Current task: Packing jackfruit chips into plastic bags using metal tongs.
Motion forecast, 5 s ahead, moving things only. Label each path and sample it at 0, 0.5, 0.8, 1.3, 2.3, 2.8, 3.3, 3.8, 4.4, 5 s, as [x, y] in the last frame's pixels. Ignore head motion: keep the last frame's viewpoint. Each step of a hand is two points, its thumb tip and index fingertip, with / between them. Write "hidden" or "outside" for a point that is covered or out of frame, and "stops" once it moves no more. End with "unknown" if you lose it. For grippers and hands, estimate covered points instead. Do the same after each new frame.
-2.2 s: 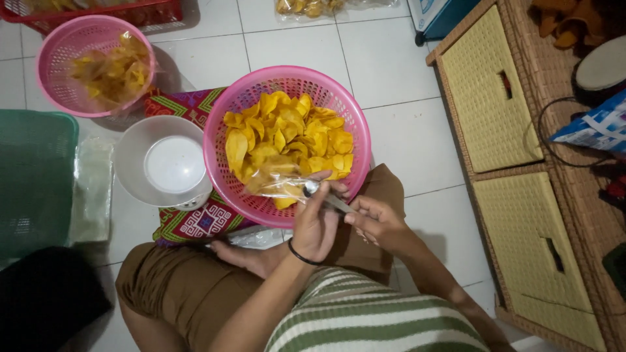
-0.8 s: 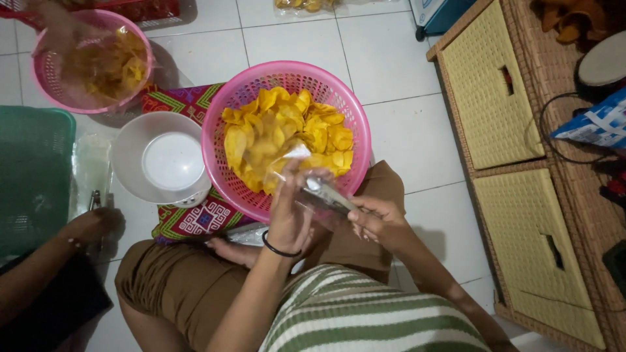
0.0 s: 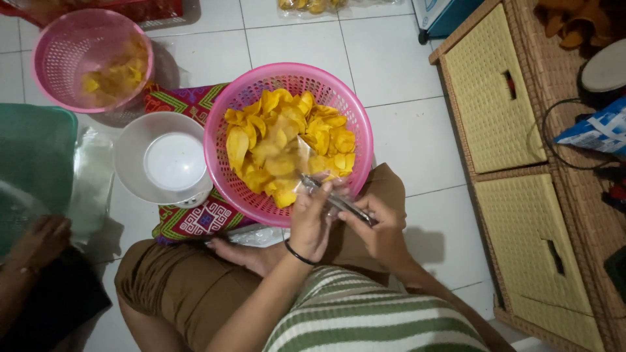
metal tongs: [338, 201] [336, 203] [322, 188] [324, 199] [339, 230] [403, 163] [336, 178] [339, 179] [347, 173] [377, 159]
clear plastic bag: [305, 174] [303, 181] [308, 180] [316, 184] [327, 234] [268, 175] [268, 146] [265, 141] [275, 145] [276, 145]
left hand: [326, 185]/[323, 176] [321, 188]/[317, 178] [345, 197]/[339, 186] [334, 191]/[333, 179] [321, 242]/[319, 194] [262, 190]/[242, 172] [272, 171]/[252, 155] stops
right hand: [342, 216]/[349, 211] [338, 216]/[347, 201] [335, 204]/[343, 191] [332, 211]/[341, 201] [348, 244]/[343, 222] [411, 184]/[417, 168] [339, 193]/[345, 175] [343, 189]/[347, 180] [354, 181]/[355, 179] [390, 167]/[391, 166]

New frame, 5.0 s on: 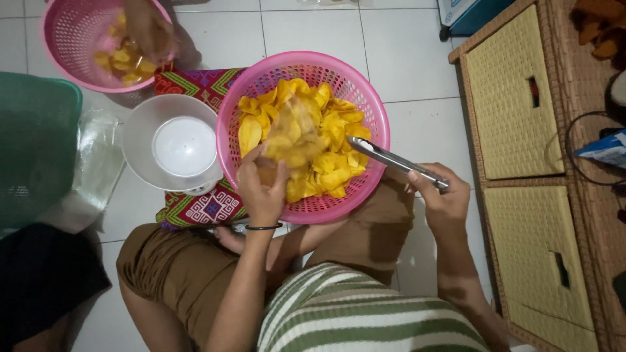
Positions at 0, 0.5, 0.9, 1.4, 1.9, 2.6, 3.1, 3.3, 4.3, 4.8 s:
metal tongs: [396, 162] [363, 162] [359, 159] [401, 146] [384, 155] [384, 162] [350, 192] [345, 195] [343, 190] [369, 183]
clear plastic bag: [292, 139] [294, 139] [297, 143] [299, 144] [303, 147] [306, 143] [299, 135] [297, 139] stops
right hand: [410, 172]/[411, 171] [368, 180]/[377, 162] [361, 174]/[370, 159] [427, 165]/[417, 156] [420, 172]/[405, 163] [407, 179]/[403, 168] [365, 206]/[365, 193] [359, 207]/[361, 196] [353, 207]/[356, 189] [380, 194]/[383, 189]

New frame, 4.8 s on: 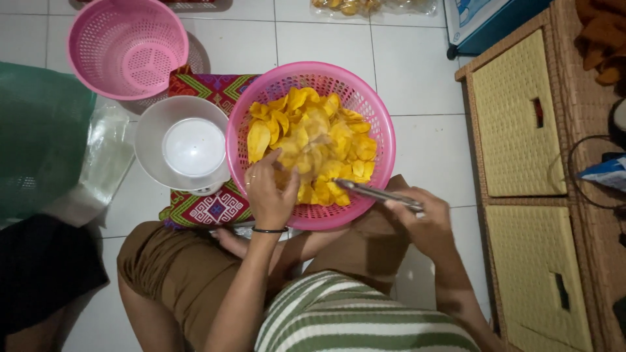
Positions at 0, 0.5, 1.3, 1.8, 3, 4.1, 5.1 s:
metal tongs: [378, 194] [362, 200] [349, 195] [386, 171] [372, 169] [409, 170] [405, 172]
right hand: [389, 205]/[391, 200] [368, 209]/[377, 200] [358, 203]/[362, 194] [397, 180]/[400, 178] [378, 185]/[390, 176] [435, 185]/[434, 186] [434, 185]/[430, 179]

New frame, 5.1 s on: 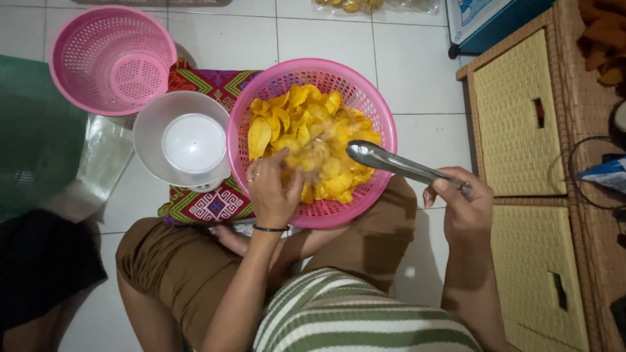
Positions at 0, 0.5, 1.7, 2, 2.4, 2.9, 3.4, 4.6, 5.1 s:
metal tongs: [406, 168] [392, 179] [380, 172] [395, 168] [446, 178] [417, 182] [427, 159] [383, 153] [360, 160]
clear plastic bag: [311, 152] [309, 160] [306, 153] [306, 153] [308, 154] [311, 158] [294, 144] stops
yellow jackfruit chip: hidden hidden hidden hidden [369, 141] [343, 155] hidden hidden hidden
left hand: [299, 169]/[287, 149] [297, 168]/[286, 150] [294, 167]/[280, 149] [294, 166]/[281, 148] [294, 166]/[280, 148] [297, 167]/[282, 150] [287, 165]/[267, 147] stops
right hand: [436, 181]/[431, 175] [426, 187]/[421, 182] [388, 187]/[395, 176] [402, 179]/[407, 175] [480, 200]/[472, 195] [436, 195]/[437, 191] [439, 175]/[443, 172] [395, 164]/[397, 166] [370, 175]/[378, 166]

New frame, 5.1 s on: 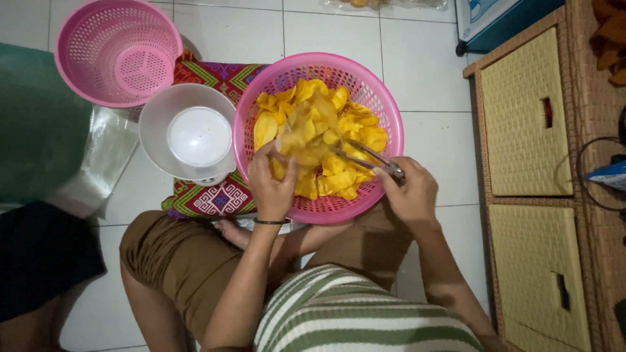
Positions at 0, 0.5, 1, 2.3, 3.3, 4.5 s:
metal tongs: [367, 158] [372, 161] [372, 159] [372, 158] [391, 166] [463, 159]
right hand: [376, 173]/[385, 165] [381, 176]/[386, 166] [381, 171]/[385, 165] [378, 172]/[385, 164] [402, 177]/[405, 171] [472, 189]/[492, 185]

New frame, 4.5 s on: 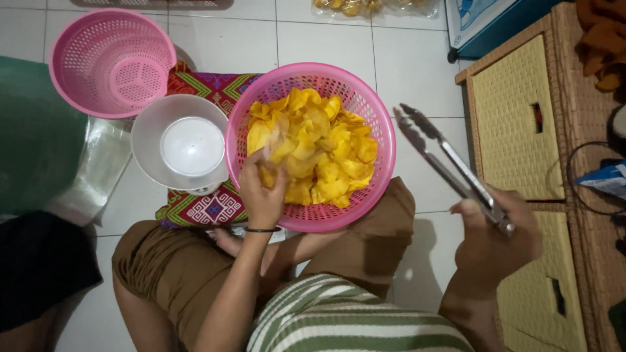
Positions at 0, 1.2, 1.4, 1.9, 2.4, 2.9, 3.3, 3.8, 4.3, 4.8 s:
metal tongs: [452, 166] [349, 141] [360, 151] [356, 153] [378, 157] [358, 142] [343, 133] [320, 143] [365, 151] [370, 156]
clear plastic bag: [291, 145] [277, 147] [277, 145] [281, 143] [284, 147] stops
right hand: [461, 196]/[481, 191] [351, 150]/[360, 144] [367, 162]/[374, 155] [365, 170]/[374, 157] [392, 167]/[392, 169] [367, 158]/[374, 149] [346, 146]/[354, 140] [323, 154]/[329, 142] [376, 164]/[378, 163] [382, 171]/[388, 165]

